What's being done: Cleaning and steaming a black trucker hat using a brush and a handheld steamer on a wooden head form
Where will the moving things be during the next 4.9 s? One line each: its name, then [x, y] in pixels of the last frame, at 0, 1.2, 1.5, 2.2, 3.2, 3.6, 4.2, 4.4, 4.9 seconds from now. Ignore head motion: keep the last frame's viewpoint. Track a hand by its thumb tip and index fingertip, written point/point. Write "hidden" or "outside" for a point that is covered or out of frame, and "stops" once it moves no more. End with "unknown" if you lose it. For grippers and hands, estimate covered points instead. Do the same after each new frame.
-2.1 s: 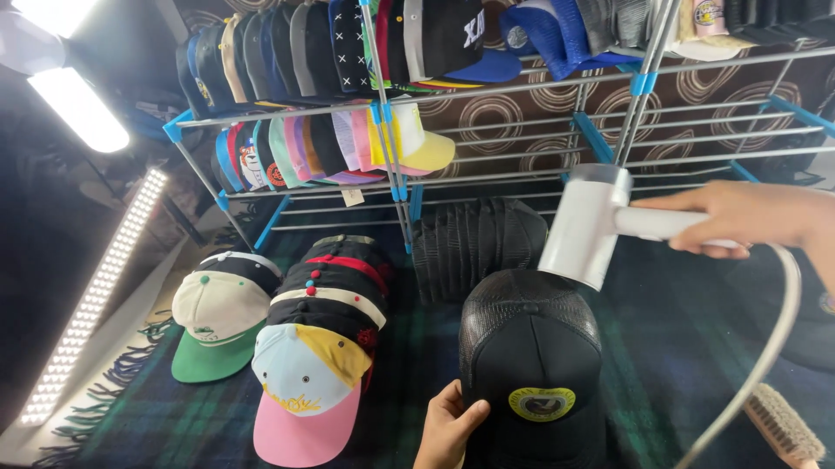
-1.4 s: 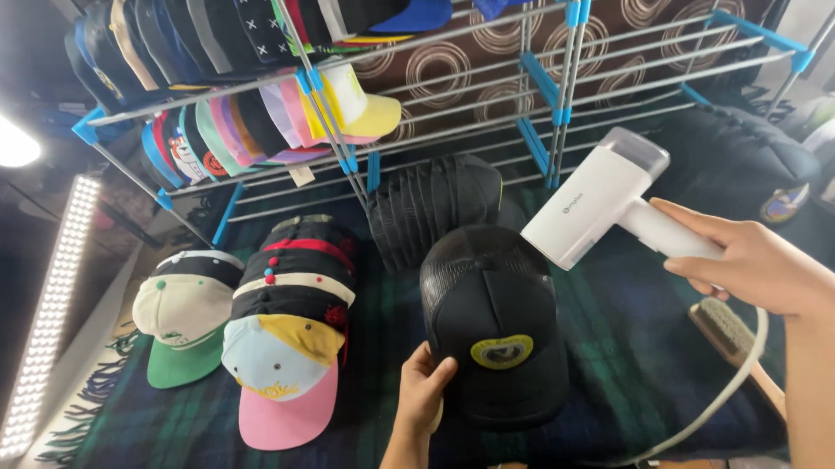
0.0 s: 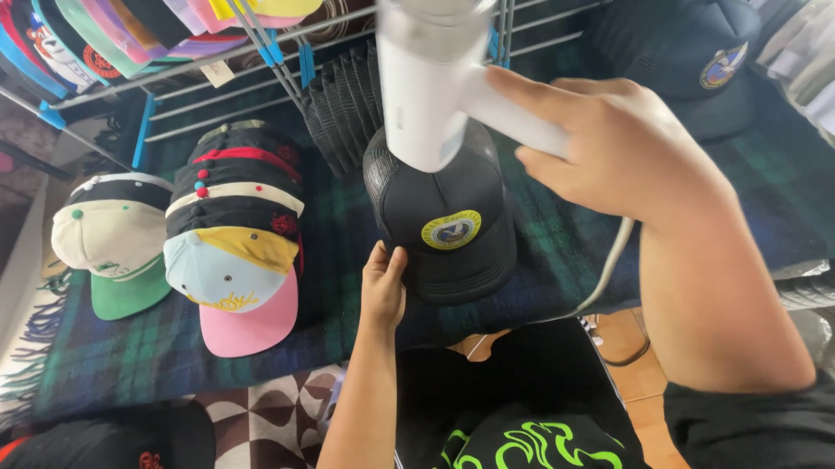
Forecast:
white handheld steamer: [433, 81] [470, 58] [572, 97] [590, 171] [541, 294] [443, 310] [408, 313] [402, 312] [395, 303]
black trucker hat with yellow patch: [441, 215] [439, 208] [442, 206] [442, 204] [436, 194] [442, 192] [445, 201] [445, 201] [449, 183]
left hand: [401, 250]/[406, 244] [408, 262]/[415, 250] [406, 256]/[413, 244] [403, 250]/[411, 247] [406, 252]/[411, 247] [404, 258]/[409, 256] [424, 325]/[431, 324] [431, 335]/[441, 338] [435, 324]/[449, 336]
right hand: [531, 151]/[492, 73] [560, 99]/[531, 18] [605, 195]/[624, 114] [573, 259]/[614, 207] [491, 333]/[491, 302] [421, 348]/[414, 329] [410, 360]/[391, 362] [431, 328]/[429, 338] [509, 163]/[509, 185]

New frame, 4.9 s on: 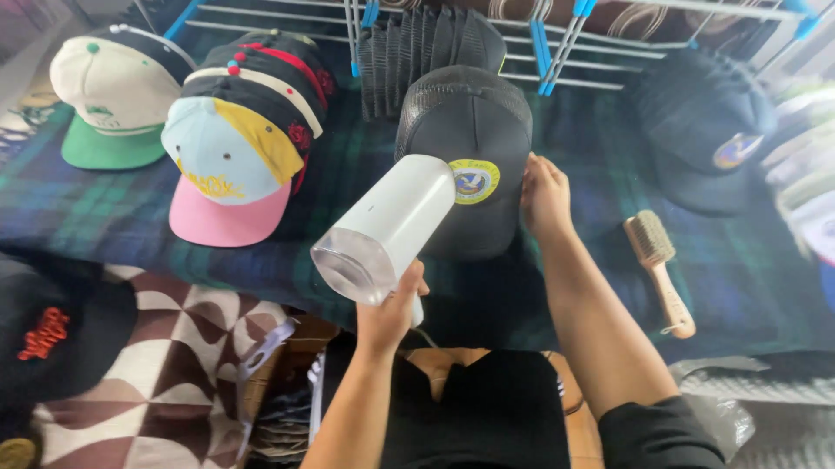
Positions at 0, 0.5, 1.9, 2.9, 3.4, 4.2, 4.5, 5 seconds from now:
white handheld steamer: [385, 229] [355, 220] [407, 257] [498, 240] [368, 224] [380, 240] [356, 216] [355, 213]
left hand: [416, 263]/[423, 282] [387, 243]/[398, 263] [429, 303]/[417, 304] [495, 288]/[479, 263] [382, 261]/[382, 283] [399, 279]/[383, 273] [374, 249]/[363, 251] [376, 245]/[363, 242]
right hand: [529, 157]/[521, 177] [529, 166]/[496, 192] [492, 214]/[488, 227] [504, 201]/[505, 218] [504, 218]/[532, 230] [510, 211]/[532, 223] [508, 211]/[532, 220] [507, 212]/[512, 226]

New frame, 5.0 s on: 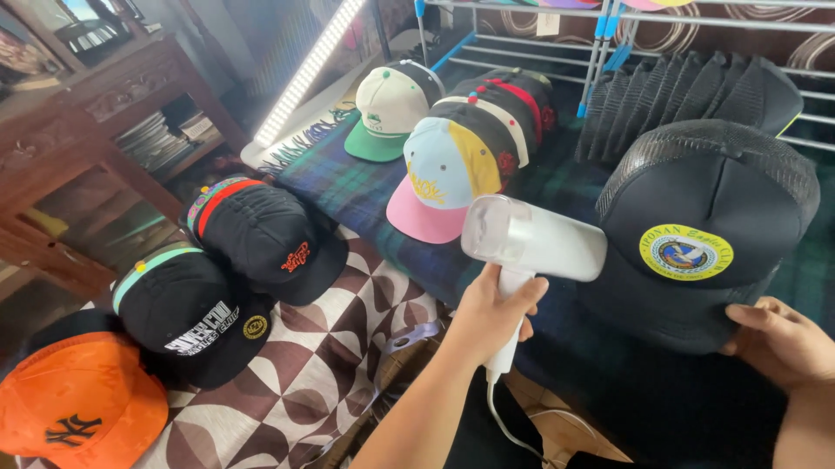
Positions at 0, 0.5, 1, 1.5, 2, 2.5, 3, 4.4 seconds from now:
white handheld steamer: [531, 244] [538, 258] [573, 281] [554, 260] [639, 349] outside outside outside
black trucker hat with yellow patch: [698, 232] [700, 232] [698, 234] [699, 232] [699, 222] [690, 231] [690, 231] [793, 112]
left hand: [541, 281]/[529, 274] [548, 296]/[540, 304] [580, 327]/[577, 311] [567, 312]/[561, 336] [631, 395]/[613, 374] outside/[765, 377] [623, 266]/[634, 250] [656, 142]/[647, 108]
right hand: [729, 306]/[733, 327] [730, 308]/[749, 336] [724, 311]/[733, 339] [716, 312]/[723, 343] [715, 308]/[728, 333] outside/[737, 424] [824, 371]/outside outside

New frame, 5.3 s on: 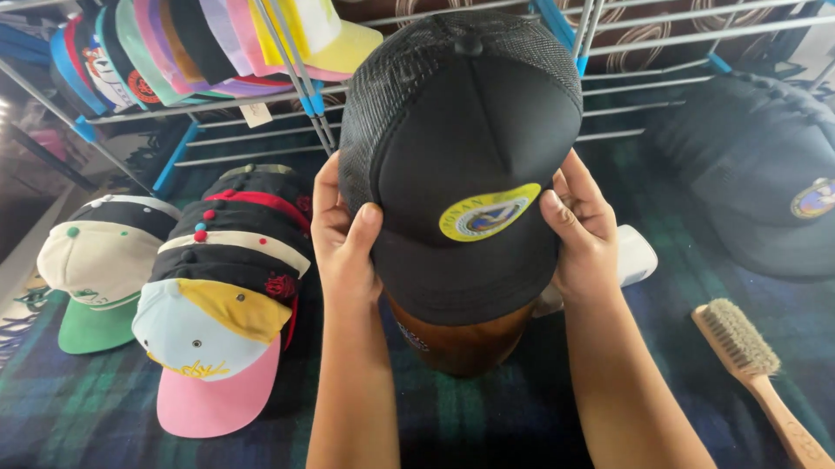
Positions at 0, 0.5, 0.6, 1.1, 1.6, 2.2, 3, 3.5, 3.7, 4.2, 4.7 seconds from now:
black trucker hat with yellow patch: [463, 176] [459, 204] [477, 228] [527, 383] [603, 350] outside [809, 198] [811, 196] [804, 192] [804, 165] [617, 137]
left hand: [372, 210]/[345, 157] [249, 190]/[370, 146] [240, 192]/[384, 155] [406, 323]/[500, 282] [500, 383]/[519, 317] [500, 268]/[509, 257] [774, 360]/[787, 339] [803, 293]/[755, 248] [803, 299]/[761, 256] [769, 257]/[774, 214] [647, 216]/[641, 196]
right hand: [547, 194]/[557, 138] [542, 187]/[537, 133] [564, 203]/[551, 154] [588, 280]/[566, 235] [661, 355]/[671, 335] outside [824, 258]/outside [828, 251]/outside [834, 254]/outside outside [645, 186]/[657, 166]

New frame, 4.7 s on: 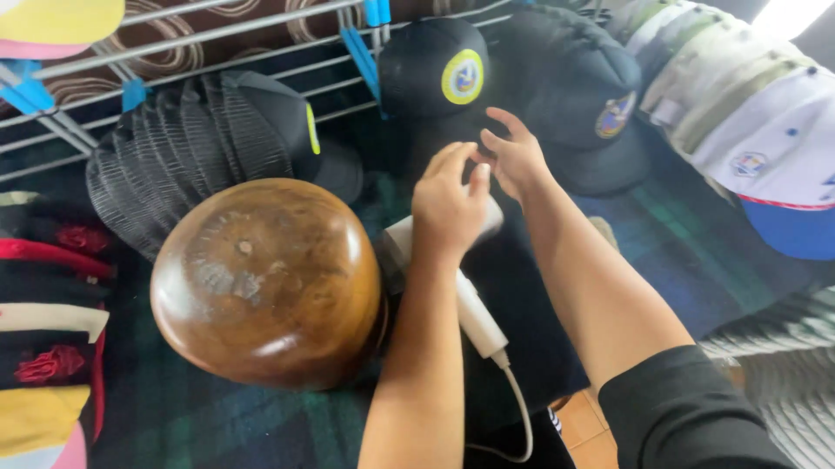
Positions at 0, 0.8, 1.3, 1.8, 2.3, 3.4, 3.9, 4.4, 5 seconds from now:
black trucker hat with yellow patch: [441, 81] [434, 108] [434, 106] [436, 107] [443, 104] [449, 88] [437, 107] [433, 117] [440, 110]
left hand: [480, 163]/[472, 143] [486, 164]/[475, 155] [484, 163]/[475, 153] [489, 171]/[476, 157] [489, 172]/[476, 155] [488, 176]/[480, 156] [493, 177]/[482, 161] stops
right hand: [480, 129]/[487, 107] [468, 150]/[470, 143] [468, 159]/[467, 148] [482, 156]/[484, 139] [482, 161]/[485, 146] [501, 137]/[510, 130] [485, 158]/[490, 138] [482, 157]/[487, 138] [495, 157]/[491, 143]

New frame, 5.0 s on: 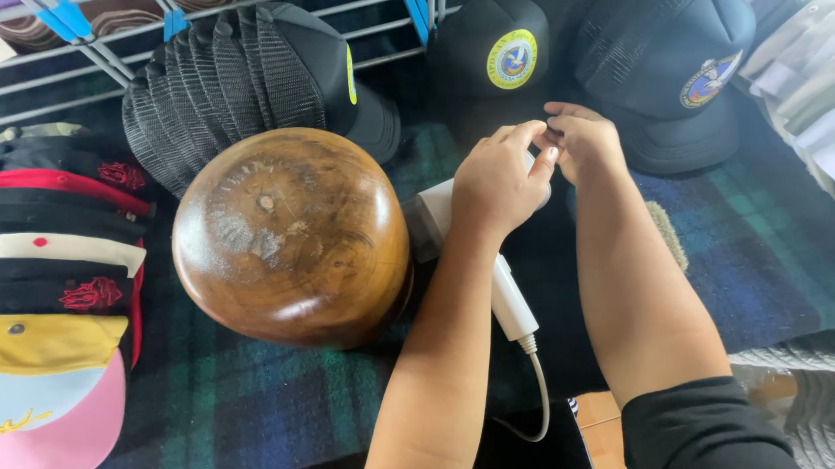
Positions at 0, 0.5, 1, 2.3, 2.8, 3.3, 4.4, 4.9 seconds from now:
black trucker hat with yellow patch: [329, 78] [329, 78] [308, 30] outside [479, 77] [251, 133] [332, 245] [347, 250]
left hand: [551, 150]/[540, 130] [519, 128]/[523, 106] [368, 69]/[341, 35] outside [302, 224]/[238, 62] [122, 210]/[131, 194] [87, 233]/[160, 186] [177, 221]/[219, 177]
right hand: [551, 124]/[549, 108] [525, 90]/[511, 80] [373, 92]/[367, 76] [489, 165]/[547, 81] [533, 224]/[557, 143] [411, 258]/[268, 291] [377, 433]/[319, 410] [266, 213]/[242, 166]

